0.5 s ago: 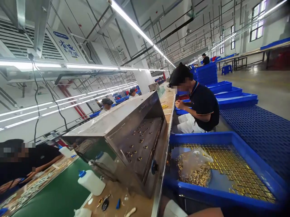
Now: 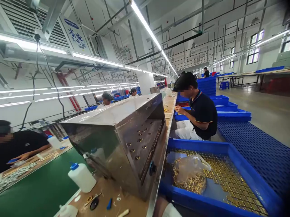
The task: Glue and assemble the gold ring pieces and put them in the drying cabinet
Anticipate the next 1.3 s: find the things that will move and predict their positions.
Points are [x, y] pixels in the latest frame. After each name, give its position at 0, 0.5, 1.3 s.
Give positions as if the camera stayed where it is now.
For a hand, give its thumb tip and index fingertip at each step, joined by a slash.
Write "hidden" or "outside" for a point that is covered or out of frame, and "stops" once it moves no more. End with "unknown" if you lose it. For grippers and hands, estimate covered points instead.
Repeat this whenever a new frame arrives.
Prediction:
right hand: [120, 209]/[117, 204] outside outside

